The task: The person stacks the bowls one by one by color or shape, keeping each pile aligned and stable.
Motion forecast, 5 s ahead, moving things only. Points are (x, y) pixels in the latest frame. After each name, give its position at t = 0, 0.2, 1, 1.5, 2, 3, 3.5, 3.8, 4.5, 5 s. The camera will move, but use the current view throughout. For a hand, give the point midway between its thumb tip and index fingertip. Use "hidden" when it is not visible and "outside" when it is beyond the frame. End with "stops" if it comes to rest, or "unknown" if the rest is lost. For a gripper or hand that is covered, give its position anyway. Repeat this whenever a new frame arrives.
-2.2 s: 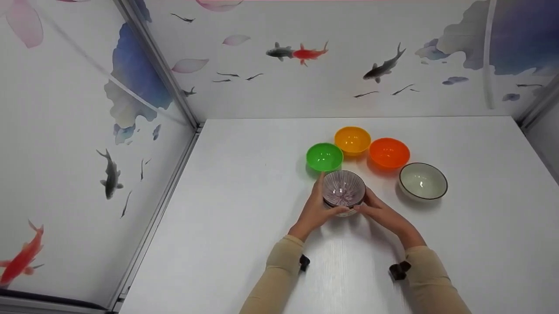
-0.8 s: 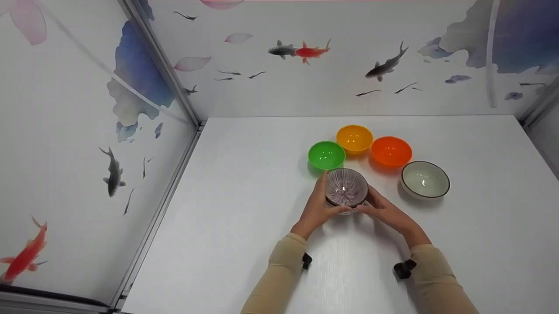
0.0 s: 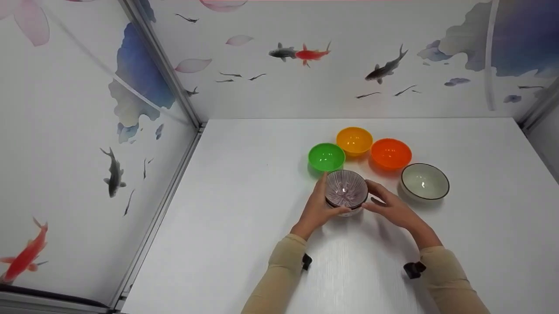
right hand: (366, 192) (372, 187) (401, 172) (417, 172) (425, 177) (425, 183) (425, 182) (425, 182) (425, 182) (423, 178)

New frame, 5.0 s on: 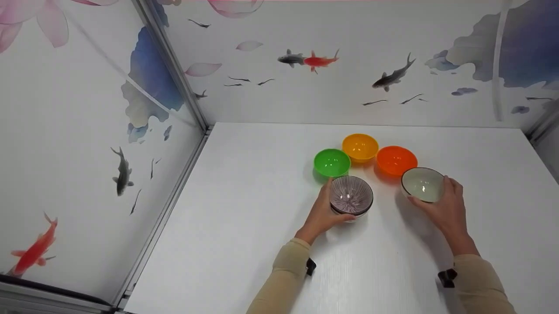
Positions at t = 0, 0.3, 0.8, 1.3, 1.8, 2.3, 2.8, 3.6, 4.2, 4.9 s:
pale green dark-rimmed ceramic bowl: (425, 186) (422, 185) (415, 182) (401, 177) (383, 174) (364, 178) (355, 186) (350, 189) stops
right hand: (429, 186) (426, 185) (419, 184) (406, 178) (388, 174) (370, 178) (361, 185) (356, 189) stops

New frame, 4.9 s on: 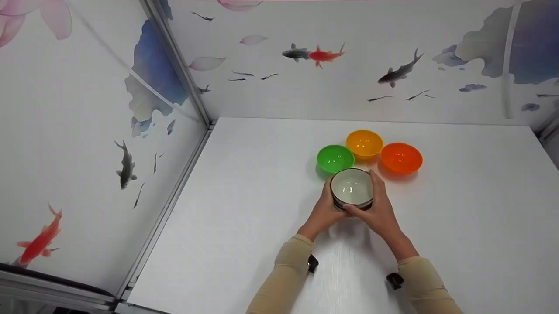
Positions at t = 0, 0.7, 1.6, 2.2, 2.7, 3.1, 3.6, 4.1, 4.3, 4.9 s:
left hand: (348, 194) (349, 193) (348, 194) (346, 192) (346, 193) (346, 193) (341, 191) (334, 189) (331, 188) (326, 177)

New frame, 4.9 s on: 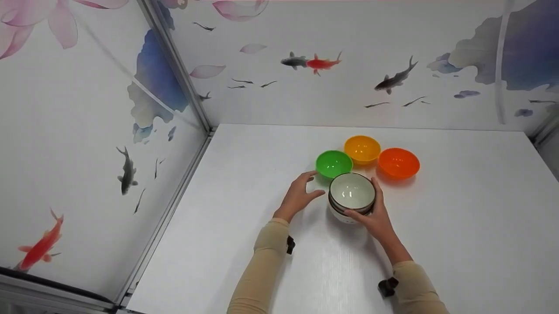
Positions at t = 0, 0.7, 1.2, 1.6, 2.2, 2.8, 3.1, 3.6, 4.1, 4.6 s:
left hand: (325, 182) (325, 178) (322, 175) (322, 171) (326, 171) (330, 169) (330, 168) (331, 166) (325, 168) (323, 167)

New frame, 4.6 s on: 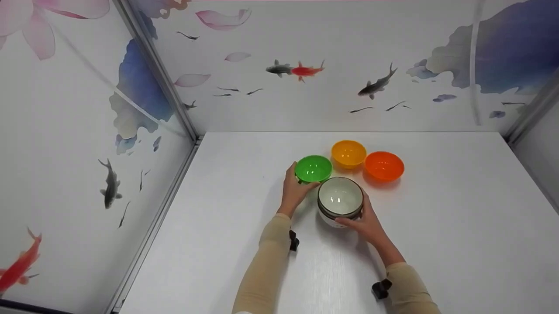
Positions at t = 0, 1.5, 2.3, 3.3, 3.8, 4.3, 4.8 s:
green plastic bowl: (314, 170) (312, 168) (328, 177) (340, 194) stops
left hand: (311, 172) (309, 171) (322, 180) (334, 194) (333, 195) (337, 197) (338, 196)

